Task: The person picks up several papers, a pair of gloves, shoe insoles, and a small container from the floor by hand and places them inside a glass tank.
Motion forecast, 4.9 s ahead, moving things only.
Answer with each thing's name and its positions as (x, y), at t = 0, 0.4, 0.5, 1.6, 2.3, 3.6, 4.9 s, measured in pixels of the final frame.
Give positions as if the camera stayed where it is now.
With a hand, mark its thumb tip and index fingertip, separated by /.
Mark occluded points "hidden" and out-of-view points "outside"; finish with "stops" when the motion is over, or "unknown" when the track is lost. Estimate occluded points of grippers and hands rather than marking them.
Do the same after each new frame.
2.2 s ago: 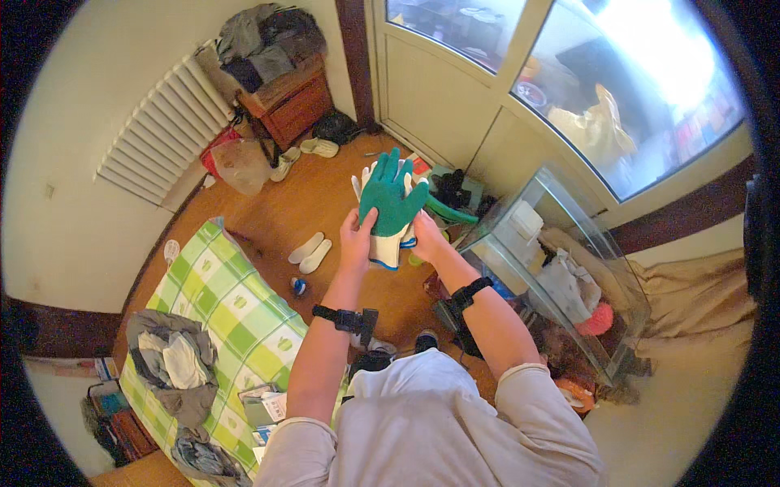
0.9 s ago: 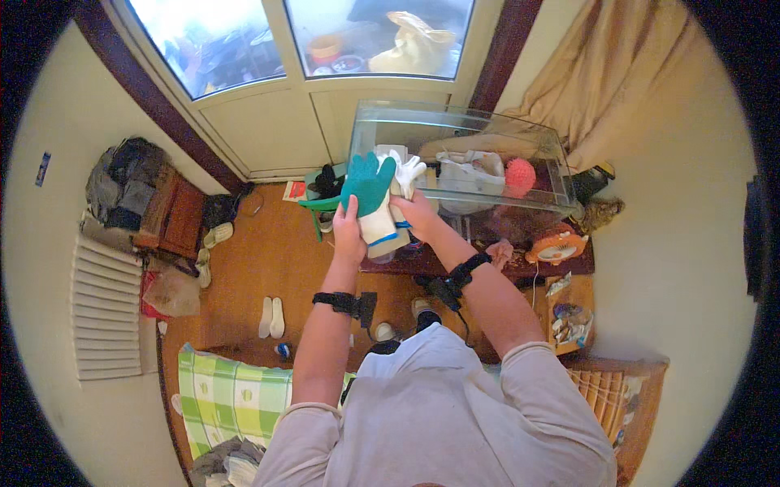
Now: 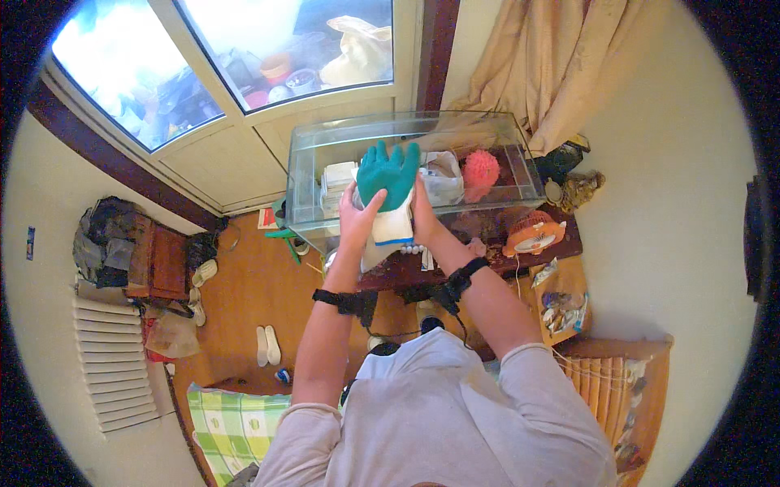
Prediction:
green and white work gloves: (389, 192) (419, 155) (429, 147) (408, 151) (374, 171) (356, 216) (375, 208)
left hand: (379, 190)/(358, 178) (378, 159)/(375, 167) (393, 157)/(400, 162) (392, 146)/(387, 146) (356, 173)/(357, 180) (349, 220)/(349, 222) (357, 153)/(363, 153)
right hand: (411, 171)/(385, 170) (423, 143)/(411, 146) (432, 136)/(423, 138) (404, 156)/(406, 144) (391, 164)/(388, 160) (374, 210)/(374, 209) (378, 140)/(378, 144)

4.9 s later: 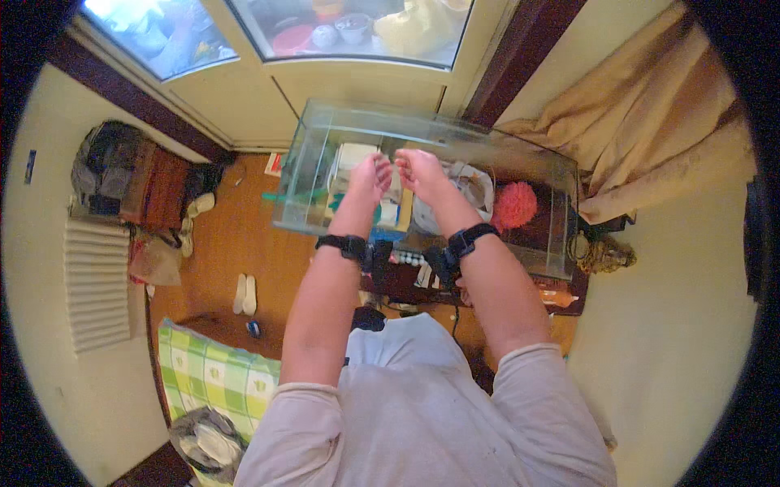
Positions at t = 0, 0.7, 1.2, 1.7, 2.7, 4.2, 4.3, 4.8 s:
white shoe insole: (250, 296) (250, 296) (250, 296) (250, 296) (250, 296) (236, 273) (230, 265) (184, 263)
white shoe insole: (240, 295) (240, 295) (240, 295) (240, 295) (240, 295) (234, 286) (225, 279) (187, 276)
left hand: (373, 150)/(381, 150) (273, 268)/(275, 261) (231, 340)/(232, 335) (210, 344)/(211, 340) (233, 305)/(238, 304) (241, 281)/(245, 279) (231, 275)/(236, 271) (191, 273)/(199, 267)
right hand: (401, 147)/(400, 150) (291, 245)/(293, 245) (233, 321)/(236, 320) (212, 322)/(214, 319) (224, 284)/(225, 278) (245, 273)/(245, 270) (240, 262)/(242, 260) (197, 258)/(200, 254)

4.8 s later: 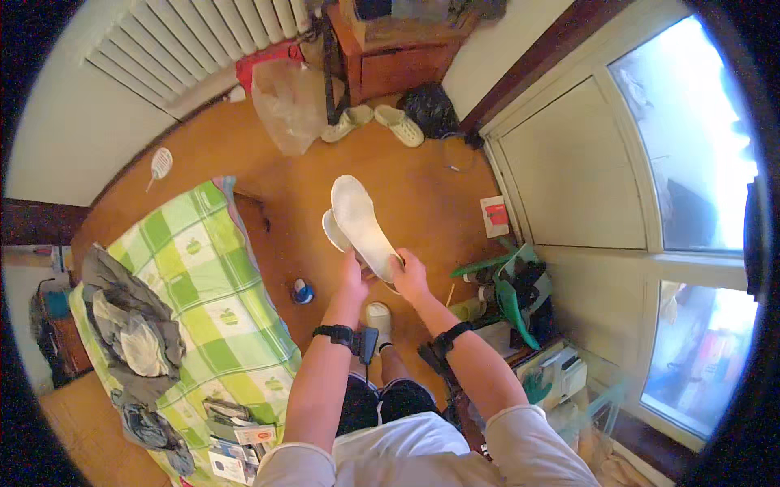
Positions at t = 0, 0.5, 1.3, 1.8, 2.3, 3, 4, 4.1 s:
white shoe insole: (366, 229) (349, 318) (522, 474) (598, 455) (584, 430) (557, 403) (565, 410) (565, 410)
white shoe insole: (344, 239) (329, 329) (493, 471) (585, 453) (573, 433) (552, 412) (559, 413) (559, 413)
left hand: (351, 241)/(365, 244) (332, 303)/(353, 300) (504, 427)/(500, 406) (592, 422)/(587, 411) (573, 386)/(569, 374) (537, 378)/(533, 375) (551, 374)/(547, 372) (553, 371)/(549, 372)
right hand: (393, 255)/(396, 250) (402, 332)/(401, 322) (531, 457)/(543, 443) (589, 446)/(591, 436) (578, 435)/(579, 428) (549, 406)/(539, 404) (559, 390)/(551, 387) (564, 392)/(556, 389)

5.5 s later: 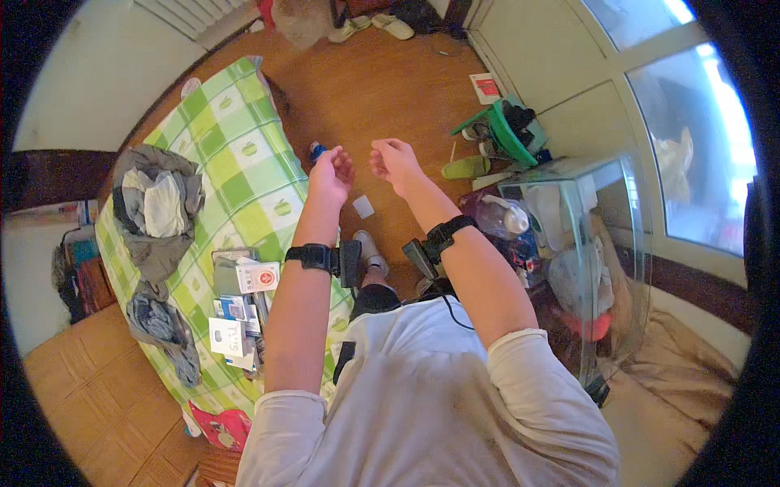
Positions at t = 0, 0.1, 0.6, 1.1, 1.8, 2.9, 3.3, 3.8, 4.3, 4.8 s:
small white paper: (363, 207) (363, 207) (363, 207) (363, 207) (363, 198) (484, 111) (584, 175) (597, 212) (570, 190) (564, 174)
left hand: (334, 146)/(339, 146) (322, 154)/(326, 154) (336, 182)/(339, 183) (344, 208)/(349, 208) (363, 198)/(363, 199) (461, 101)/(463, 105) (576, 153)/(578, 154) (591, 198)/(593, 195) (564, 175)/(565, 178) (561, 168)/(556, 168)
right hand: (375, 140)/(376, 143) (358, 142)/(360, 145) (351, 164)/(353, 166) (363, 199)/(365, 199) (368, 196)/(372, 192) (506, 121)/(501, 115) (597, 192)/(593, 185) (598, 228)/(597, 222) (570, 201)/(570, 197) (567, 186)/(561, 184)

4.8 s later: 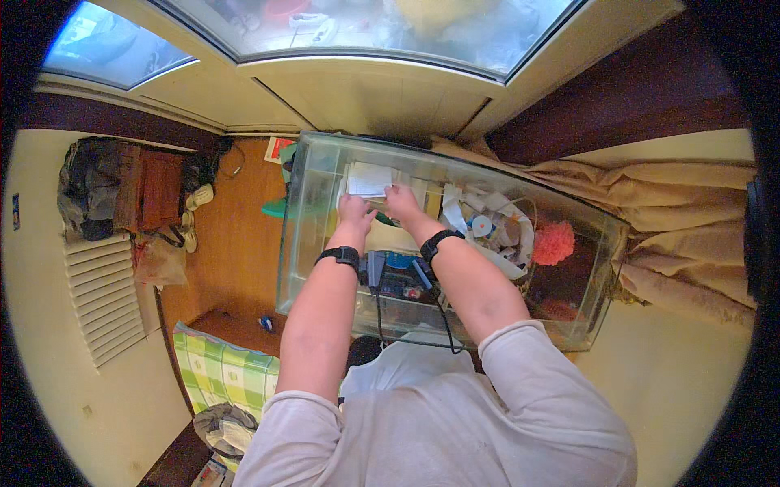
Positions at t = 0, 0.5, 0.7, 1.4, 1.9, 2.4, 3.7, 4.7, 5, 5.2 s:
small white paper: (369, 181) (374, 199) stops
small blue and white container: (266, 323) (266, 323) (266, 323) (266, 323) (266, 323) (266, 323) (266, 311) (161, 312) (148, 321) (162, 322)
left hand: (356, 187)/(360, 184) (364, 202)/(366, 196) (370, 228)/(368, 212) (207, 345)/(206, 338) (202, 369)/(203, 368) (233, 351)/(234, 348) (272, 314)/(273, 312) (170, 313)/(174, 306) (148, 311)/(154, 300) (155, 310)/(169, 295)
right hand: (384, 186)/(382, 186) (403, 198)/(398, 199) (411, 218)/(402, 218) (201, 346)/(204, 345) (202, 351)/(205, 350) (227, 338)/(231, 337) (271, 310)/(269, 303) (170, 307)/(171, 292) (162, 310)/(163, 291) (184, 305)/(188, 283)

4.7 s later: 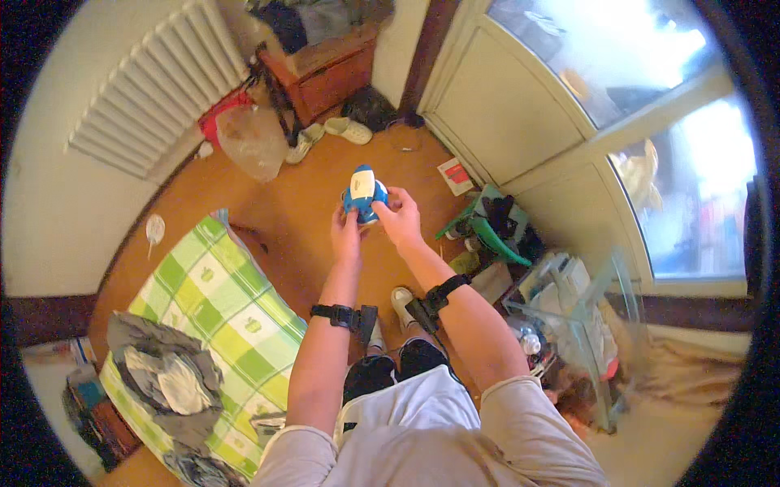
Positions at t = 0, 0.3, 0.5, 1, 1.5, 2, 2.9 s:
small blue and white container: (364, 195) (474, 205) (559, 240) (614, 326) (615, 332) (597, 324) (593, 328)
left hand: (352, 204)/(352, 201) (457, 194)/(462, 192) (554, 225)/(550, 225) (614, 318)/(608, 309) (613, 315)/(604, 307) (596, 316)/(589, 314) (598, 321)/(588, 319)
right hand: (376, 201)/(388, 189) (481, 215)/(490, 200) (558, 248)/(560, 234) (618, 327)/(611, 320) (624, 331)/(613, 330) (604, 322)/(599, 320) (597, 325)/(591, 322)

